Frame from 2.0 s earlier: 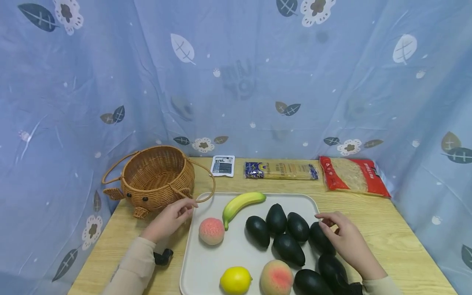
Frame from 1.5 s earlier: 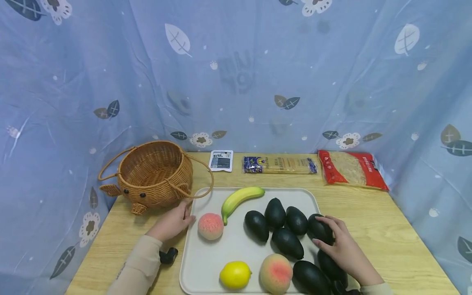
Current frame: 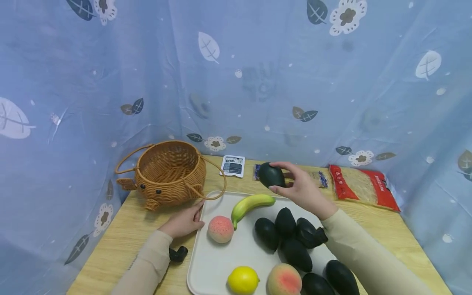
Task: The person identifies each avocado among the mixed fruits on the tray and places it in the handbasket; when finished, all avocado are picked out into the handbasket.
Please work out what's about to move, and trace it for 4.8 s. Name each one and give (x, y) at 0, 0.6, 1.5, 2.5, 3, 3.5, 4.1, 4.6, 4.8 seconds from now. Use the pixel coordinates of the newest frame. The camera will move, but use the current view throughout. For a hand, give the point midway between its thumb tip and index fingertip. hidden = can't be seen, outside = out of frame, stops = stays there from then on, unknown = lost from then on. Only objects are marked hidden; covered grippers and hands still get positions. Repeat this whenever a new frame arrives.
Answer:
dark green avocado: (271, 175) (189, 161) (174, 175) hidden hidden hidden hidden hidden hidden
dark green avocado: (266, 234) (266, 234) (266, 234) (266, 234) (268, 233) (267, 232) (268, 225) (262, 203) (250, 190)
right hand: (272, 178) (187, 160) (182, 165) (256, 203) (265, 230) (263, 234) (263, 229) (256, 205) (244, 193)

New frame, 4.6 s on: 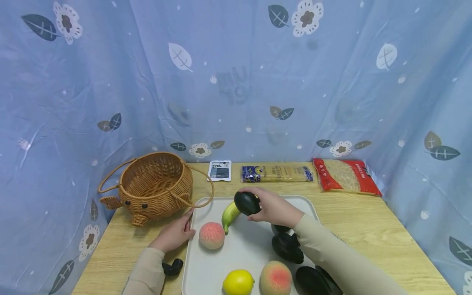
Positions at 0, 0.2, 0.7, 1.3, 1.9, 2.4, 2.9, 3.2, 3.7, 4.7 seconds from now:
dark green avocado: (248, 203) (234, 192) (194, 175) (170, 170) (164, 182) (153, 193) stops
dark green avocado: (281, 226) (281, 226) (281, 226) (281, 226) (281, 226) (281, 226) (281, 226) (281, 226) (281, 226) (285, 216)
right hand: (244, 206) (231, 196) (190, 178) (165, 172) (162, 170) (177, 170) (214, 176) (240, 186) (272, 208) (274, 228)

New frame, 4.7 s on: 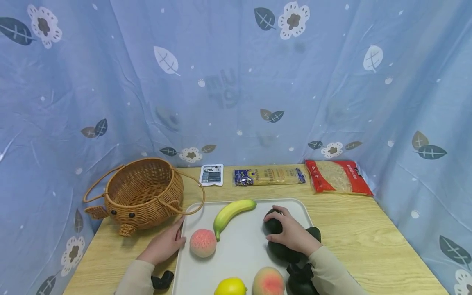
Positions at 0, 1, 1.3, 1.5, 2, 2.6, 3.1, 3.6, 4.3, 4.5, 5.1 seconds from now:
dark green avocado: (274, 223) (260, 209) (238, 195) (224, 187) (191, 178) (158, 180) (153, 194) (149, 197) stops
left hand: (186, 228) (185, 228) (185, 228) (186, 227) (186, 228) (185, 228) (184, 241) (185, 228) stops
right hand: (267, 233) (255, 208) (234, 195) (219, 188) (185, 179) (150, 182) (145, 182) (164, 181) (226, 189) (241, 195) (281, 221)

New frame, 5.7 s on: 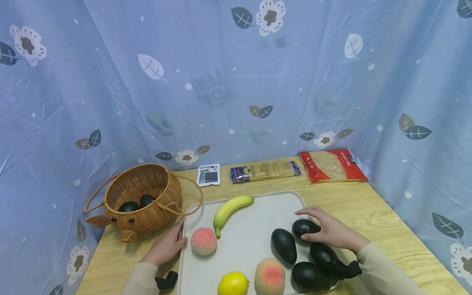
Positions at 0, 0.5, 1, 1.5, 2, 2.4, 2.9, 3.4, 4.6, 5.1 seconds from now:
dark green avocado: (306, 229) (309, 230) (312, 222) (292, 202) (252, 187) (213, 181) (169, 176) (147, 175) (150, 188) (150, 188)
right hand: (300, 227) (305, 233) (307, 224) (289, 205) (249, 190) (210, 184) (165, 178) (143, 176) (167, 175) (208, 183)

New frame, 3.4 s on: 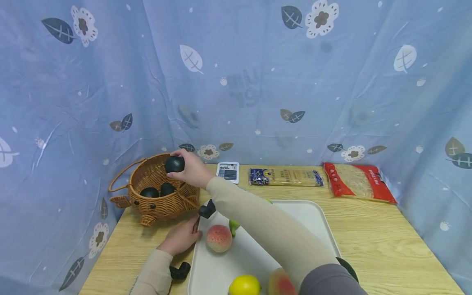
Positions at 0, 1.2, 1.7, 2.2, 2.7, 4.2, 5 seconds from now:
dark green avocado: (175, 165) (178, 178) stops
dark green avocado: (344, 280) (344, 280) (344, 280) (344, 280) (344, 280) (342, 265) (276, 211)
right hand: (169, 165) (192, 167) (232, 182) (276, 215) (314, 264) (332, 262) (268, 210)

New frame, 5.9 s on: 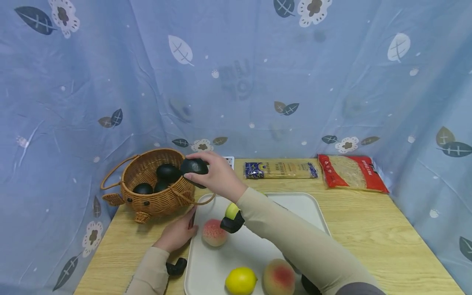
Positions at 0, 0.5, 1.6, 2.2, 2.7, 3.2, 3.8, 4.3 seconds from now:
dark green avocado: (195, 170) (171, 164) (155, 180) stops
left hand: (197, 217) (197, 219) (196, 229) (196, 217) stops
right hand: (185, 167) (161, 162) (151, 167) (172, 173) (207, 190) (265, 223) (301, 251) (313, 273)

